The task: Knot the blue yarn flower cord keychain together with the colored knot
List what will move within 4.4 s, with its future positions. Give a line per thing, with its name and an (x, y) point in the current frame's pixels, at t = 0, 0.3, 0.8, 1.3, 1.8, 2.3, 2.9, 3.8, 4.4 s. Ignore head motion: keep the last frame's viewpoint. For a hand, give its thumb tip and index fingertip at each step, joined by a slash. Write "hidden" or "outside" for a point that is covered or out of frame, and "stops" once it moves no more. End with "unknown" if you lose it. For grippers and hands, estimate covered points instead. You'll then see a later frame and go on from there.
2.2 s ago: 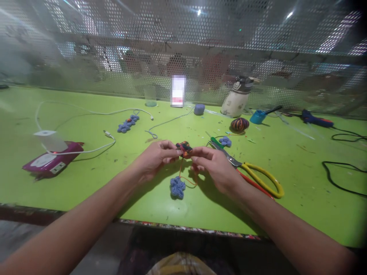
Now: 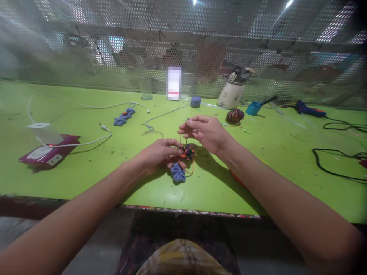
blue yarn flower keychain with multicolored knot: (182, 163) (182, 163) (184, 163) (185, 164) (184, 160) (183, 157) (185, 154) (189, 153) (190, 151)
left hand: (185, 153)/(184, 149) (184, 149)/(184, 151) (182, 158)/(188, 148) (184, 161)/(188, 152) (183, 155)/(185, 149) (183, 151)/(185, 148) (184, 160)/(189, 154) (190, 160)/(189, 156) (187, 159)/(193, 151)
right hand: (185, 122)/(190, 124) (188, 119)/(193, 122) (188, 121)/(192, 123) (178, 129)/(176, 123) (190, 136)/(194, 144) (186, 146)/(190, 147) (191, 143)/(193, 144) (193, 137)/(196, 138) (194, 137)/(196, 137)

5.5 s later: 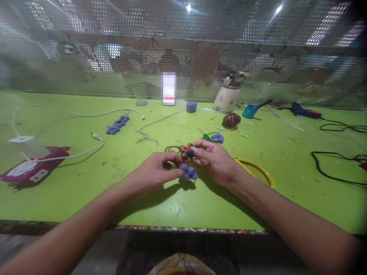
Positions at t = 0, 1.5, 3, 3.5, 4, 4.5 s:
blue yarn flower keychain with multicolored knot: (188, 163) (179, 165) (164, 160) (171, 163) (172, 165) (176, 171)
left hand: (187, 172)/(187, 171) (184, 155)/(190, 159) (173, 140)/(175, 149) (178, 144)/(181, 152) (180, 148)/(180, 156) (182, 154)/(180, 165)
right hand: (189, 148)/(192, 147) (192, 143)/(187, 148) (197, 161)/(195, 163) (195, 149)/(190, 149) (187, 154)/(189, 154) (184, 160)/(186, 161)

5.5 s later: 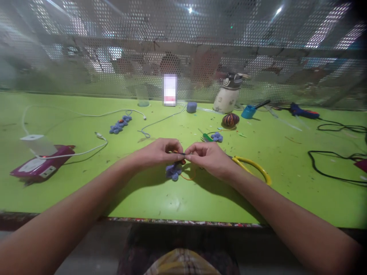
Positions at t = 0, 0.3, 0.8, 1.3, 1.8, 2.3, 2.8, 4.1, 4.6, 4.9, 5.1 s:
green-handled crochet hook: (206, 137) (206, 137) (206, 137) (206, 137) (206, 137) (206, 130) (201, 155) (200, 156) (200, 158) stops
left hand: (186, 158)/(183, 157) (185, 158)/(183, 160) (185, 159)/(185, 159) (185, 164)/(186, 164) (181, 156)/(181, 154) (181, 154)/(180, 153) (181, 152)/(182, 151) (185, 158)/(185, 152) (186, 157)/(181, 154) stops
right hand: (183, 158)/(186, 159) (184, 157)/(187, 159) (191, 155)/(184, 149) (188, 155)/(179, 151) (219, 126)/(215, 124) (209, 134)/(210, 133) (207, 165)/(194, 156) (206, 163)/(198, 156) (207, 164)/(199, 157) stops

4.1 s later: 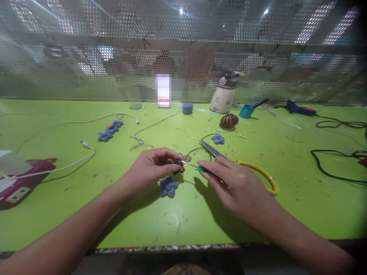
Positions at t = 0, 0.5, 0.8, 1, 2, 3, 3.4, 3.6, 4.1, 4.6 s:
green-handled crochet hook: (201, 169) (201, 171) (201, 172) (201, 173) (202, 177) (192, 171) (186, 177) (187, 173) (196, 177) (188, 180)
left hand: (183, 169)/(183, 162) (184, 167)/(178, 163) (185, 168)/(179, 165) (185, 170)/(179, 166) (186, 175)/(180, 169) (178, 165)/(178, 163) (180, 165)/(178, 163) (180, 167)/(179, 165) (188, 176)/(184, 172) (188, 171)/(183, 169)
right hand: (207, 174)/(197, 165) (208, 175)/(199, 166) (208, 177)/(199, 168) (207, 178)/(199, 169) (212, 180)/(203, 172) (198, 171)/(192, 169) (185, 179)/(187, 188) (185, 176)/(184, 182) (201, 181)/(193, 179) (181, 181)/(188, 196)

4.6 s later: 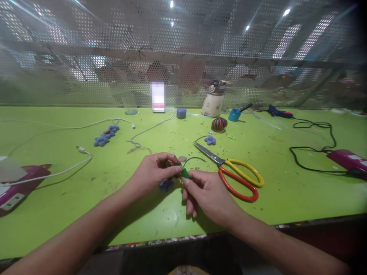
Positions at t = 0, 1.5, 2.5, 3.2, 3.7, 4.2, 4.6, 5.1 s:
blue yarn flower keychain with multicolored knot: (170, 180) (166, 182) (165, 186) (165, 187) (160, 188) (164, 184) (165, 182) (165, 179)
green-handled crochet hook: (185, 174) (190, 173) (202, 183) (199, 184) (215, 148) (198, 139) (186, 133) (182, 143)
left hand: (185, 168)/(180, 167) (182, 170)/(178, 172) (182, 177)/(178, 177) (179, 177)/(177, 176) (178, 173)/(173, 173) (180, 166)/(175, 169) (177, 159)/(176, 163) (172, 156)/(173, 160)
right hand: (179, 178)/(185, 191) (195, 181)/(204, 192) (209, 190)/(224, 199) (207, 191)/(220, 203) (219, 151)/(223, 160) unknown

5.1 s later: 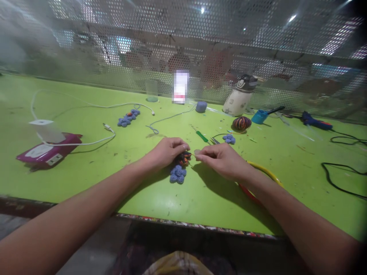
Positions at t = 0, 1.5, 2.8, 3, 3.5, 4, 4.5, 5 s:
blue yarn flower keychain with multicolored knot: (180, 167) (183, 167) (189, 168) (188, 168) (186, 170) (190, 173) (195, 175) (193, 179)
left hand: (190, 147)/(189, 151) (184, 151)/(191, 145) (173, 161)/(177, 161) (174, 161)/(174, 162) (170, 157)/(175, 157) (188, 163)/(186, 163) (188, 165)/(191, 160) (188, 159)/(192, 157)
right hand: (195, 157)/(202, 167) (194, 159)/(188, 154) (195, 156)/(197, 151) (194, 158)/(194, 152) (193, 158)/(191, 157) (195, 156)/(194, 154) (199, 153)/(201, 150) (199, 154)/(199, 151)

